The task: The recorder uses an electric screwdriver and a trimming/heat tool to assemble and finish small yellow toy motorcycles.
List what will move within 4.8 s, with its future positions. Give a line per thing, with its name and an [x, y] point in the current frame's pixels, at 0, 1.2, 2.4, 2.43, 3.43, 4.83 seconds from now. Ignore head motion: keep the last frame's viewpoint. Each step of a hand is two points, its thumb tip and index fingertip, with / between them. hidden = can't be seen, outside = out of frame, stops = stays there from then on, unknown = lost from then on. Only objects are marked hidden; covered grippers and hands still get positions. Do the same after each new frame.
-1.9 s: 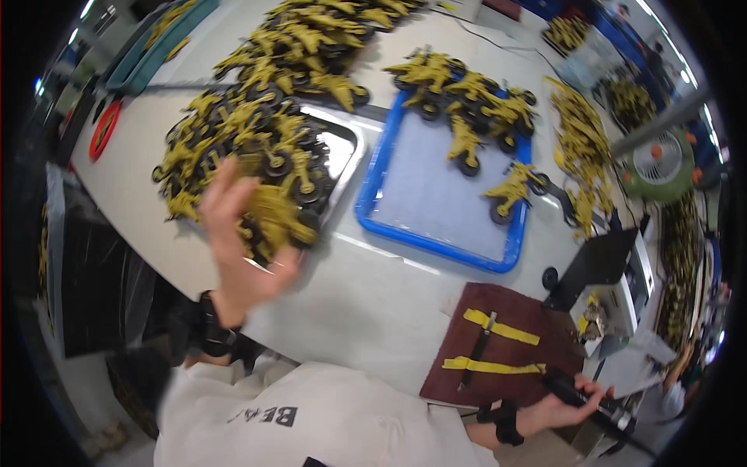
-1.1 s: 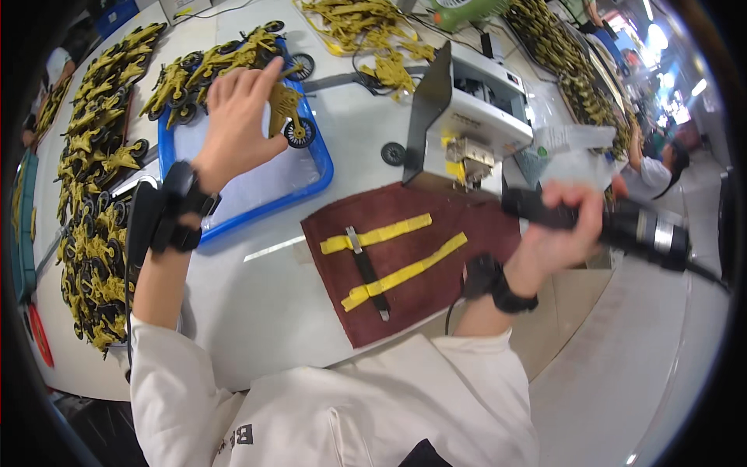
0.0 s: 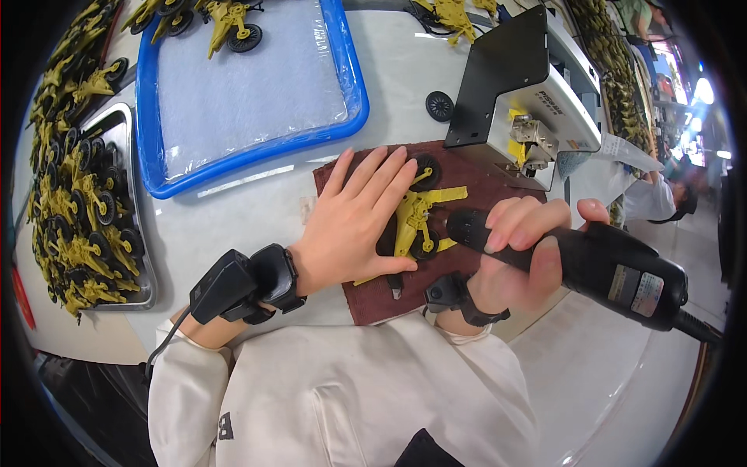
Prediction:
black electric screwdriver: [572, 259] [648, 201] [650, 249] [653, 242] [541, 223] [545, 232]
left hand: [409, 261]/[412, 162] [404, 265]/[411, 166] [404, 264]/[406, 167] [403, 262]/[404, 165] [403, 247]/[392, 215] [389, 242]/[396, 235]
right hand: [548, 246]/[589, 197] [636, 163]/[661, 152] [658, 230]/[677, 207] [667, 217]/[682, 197] [575, 229]/[588, 149] [579, 249]/[593, 165]

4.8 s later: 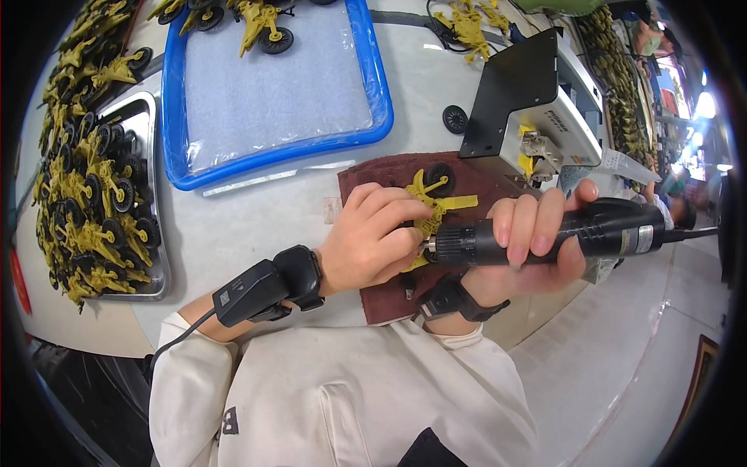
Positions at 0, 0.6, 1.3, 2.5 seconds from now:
black electric screwdriver: [551, 236] [565, 241] [569, 246] [601, 216]
left hand: [407, 244]/[416, 237] [407, 234]/[411, 229] [412, 235]/[419, 226] [421, 261]/[430, 185]
right hand: [580, 250]/[593, 179] [600, 255]/[613, 201] [601, 255]/[615, 205] [593, 197]/[617, 151]

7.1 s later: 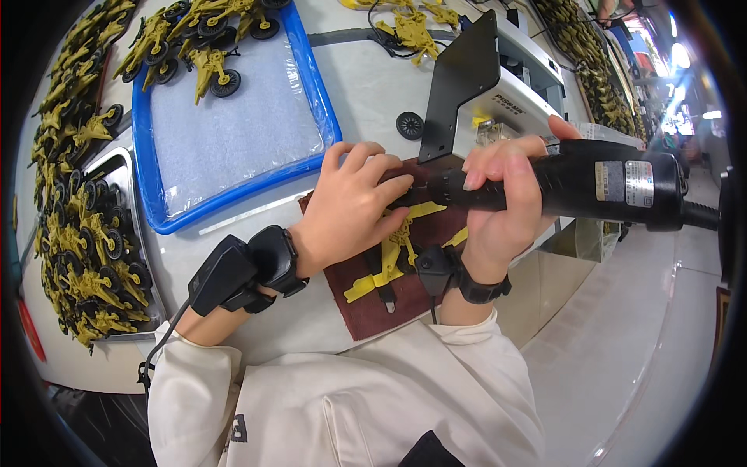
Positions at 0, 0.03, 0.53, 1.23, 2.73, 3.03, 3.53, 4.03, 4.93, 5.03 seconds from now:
black electric screwdriver: [558, 184] [558, 184] [556, 184] [546, 178] [518, 137] [542, 170] [624, 180] [620, 179] [532, 282] [525, 285]
left hand: [397, 211]/[408, 181] [397, 211]/[408, 181] [400, 208]/[405, 179] [400, 215]/[389, 185] [398, 269]/[390, 190] [399, 266]/[389, 189] [390, 279]/[387, 187] stops
right hand: [511, 152]/[551, 114] [512, 153]/[552, 115] [512, 153]/[549, 114] [496, 149]/[528, 106] [448, 131]/[485, 98] [479, 151]/[525, 123] [608, 141]/[632, 127] [592, 150]/[614, 128] [478, 259]/[530, 231] [470, 267]/[522, 241]

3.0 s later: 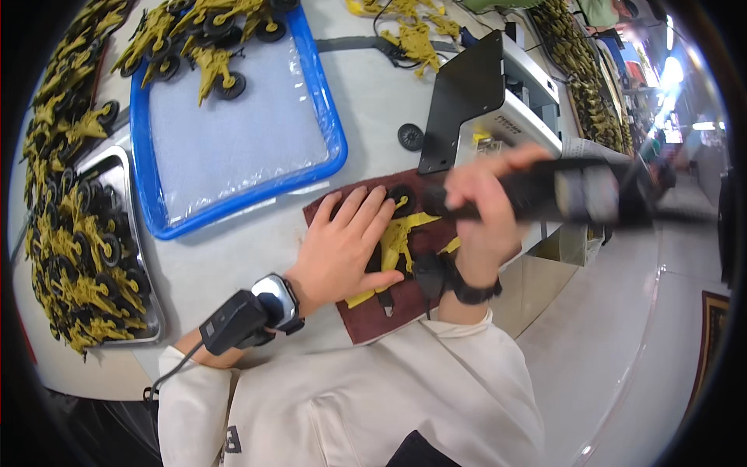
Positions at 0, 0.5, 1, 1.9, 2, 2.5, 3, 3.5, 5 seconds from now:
black electric screwdriver: [543, 194] [613, 203] [610, 203] [528, 292] [522, 294] [606, 208] [513, 339] [493, 335] [632, 253]
yellow toy motorcycle: [394, 233] [390, 236] [387, 236] [398, 233] [395, 234] [394, 235] [401, 235] [407, 235] [89, 290]
yellow toy motorcycle: [214, 68] [214, 68] [214, 68] [214, 68] [214, 68] [214, 68] [214, 68] [214, 68] [350, 186]
left hand: [399, 273]/[393, 200] [390, 285]/[392, 198] [389, 288]/[391, 201] [391, 284]/[396, 198] [390, 284]/[393, 199] [389, 285]/[391, 200] [389, 286]/[395, 200] [391, 282]/[392, 202] [296, 201]/[331, 169]
right hand: [489, 174]/[530, 150] [602, 169]/[625, 155] [587, 177]/[608, 157] [481, 271]/[527, 246] [473, 278]/[520, 255] [618, 204]/[615, 164] [522, 401]/[542, 282] [484, 389]/[490, 292] [649, 293]/[645, 198]

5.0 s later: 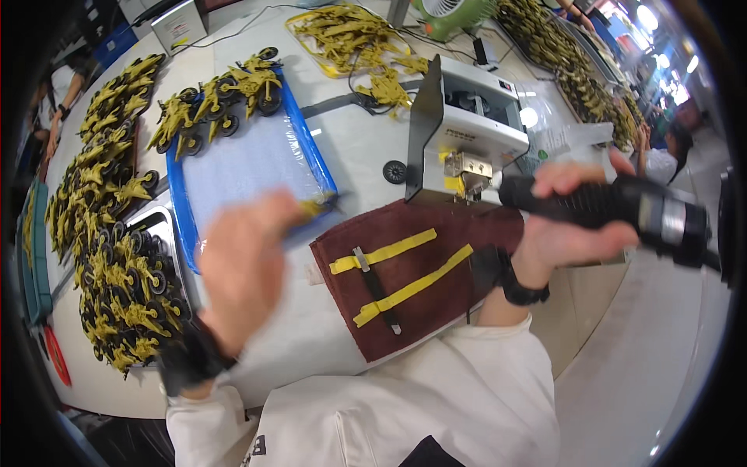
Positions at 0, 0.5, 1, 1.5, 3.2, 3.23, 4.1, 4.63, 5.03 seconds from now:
black electric screwdriver: [605, 208] [554, 263] [509, 274] [498, 258] [435, 223] [429, 222] [524, 249] [476, 190] [478, 191]
yellow toy motorcycle: [306, 211] [393, 279] [394, 278] [394, 276] [383, 269] stops
left hand: [280, 231]/[295, 203] [398, 317]/[404, 255] [397, 314]/[385, 232] [399, 314]/[391, 233] [390, 305]/[382, 234] stops
right hand: [634, 241]/[607, 145] [595, 304]/[552, 196] [546, 344]/[505, 211] [534, 325]/[490, 205] [416, 244]/[419, 173] [405, 244]/[412, 173] [562, 267]/[530, 181] [486, 182]/[466, 142] [491, 183]/[470, 142]

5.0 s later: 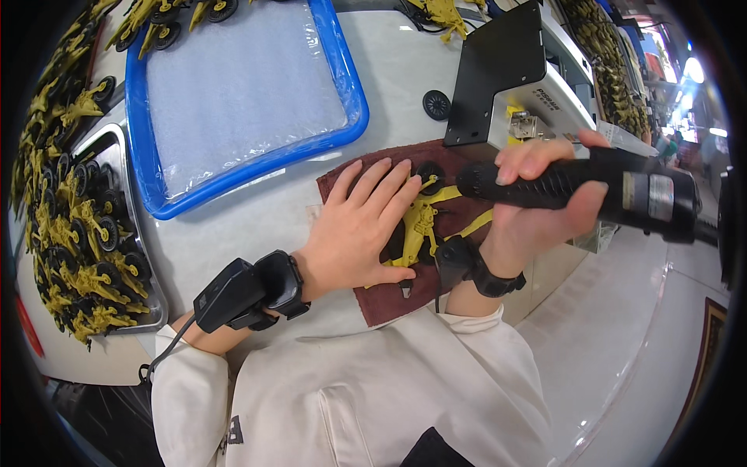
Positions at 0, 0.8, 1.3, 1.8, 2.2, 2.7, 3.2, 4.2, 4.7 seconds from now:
black electric screwdriver: [581, 187] [651, 200] [570, 317] [564, 302] [556, 300] [645, 182] [552, 335] [571, 243] [570, 210]
yellow toy motorcycle: [418, 221] [411, 219] [414, 213] [416, 217] [416, 217] [415, 218] [420, 218] [341, 219] [111, 282]
right hand: [612, 195]/[580, 123] [686, 196]/[677, 156] [582, 356]/[599, 262] [582, 346]/[591, 253] [540, 325]/[564, 251] [666, 165]/[658, 141] [523, 398]/[587, 296] [634, 245]/[603, 224] [573, 195]/[580, 168]

